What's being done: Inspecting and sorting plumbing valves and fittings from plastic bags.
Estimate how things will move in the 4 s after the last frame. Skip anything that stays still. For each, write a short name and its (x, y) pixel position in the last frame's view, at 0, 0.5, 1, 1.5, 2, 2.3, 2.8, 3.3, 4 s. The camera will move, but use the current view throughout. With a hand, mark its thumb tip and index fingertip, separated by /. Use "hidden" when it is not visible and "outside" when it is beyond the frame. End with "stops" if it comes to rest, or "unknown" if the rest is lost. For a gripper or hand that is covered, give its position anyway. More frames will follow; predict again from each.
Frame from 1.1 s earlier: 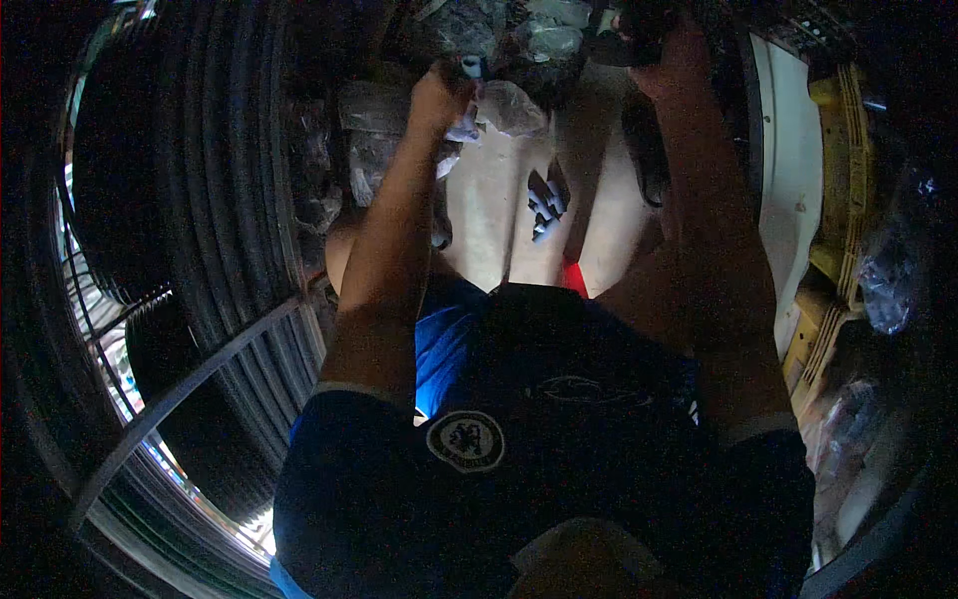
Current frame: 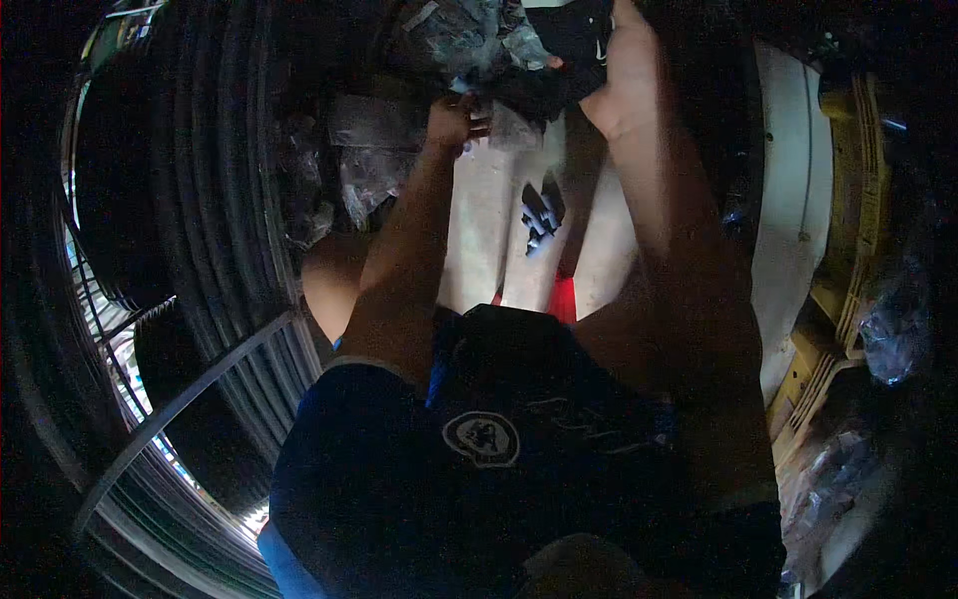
black fabric item with white markings: (566, 57) (553, 56) (549, 62) (546, 61) (544, 68) (541, 75) (547, 87) (540, 83) (536, 81)
small clear plastic bag: (513, 127) (513, 127) (513, 127) (513, 127) (477, 110) (483, 110) (485, 114) (485, 114) hidden
blue-gray pipe fitting: hidden hidden hidden hidden hidden hidden hidden (528, 234) (493, 111)
left hand: (467, 93)/(478, 97) (480, 117)/(485, 125) (486, 107)/(492, 116) (539, 157)/(529, 114) (493, 126)/(491, 117) (491, 125)/(477, 119) (539, 214)/(514, 184) (540, 229)/(532, 211) (498, 98)/(481, 97)
right hand: (622, 0)/outside (610, 1)/outside (590, 3)/(562, 2) (580, 4)/(556, 2) (574, 5)/(554, 4) (575, 6)/(556, 3) (573, 20)/(560, 17) (554, 30)/(544, 30) (576, 42)/(556, 18)

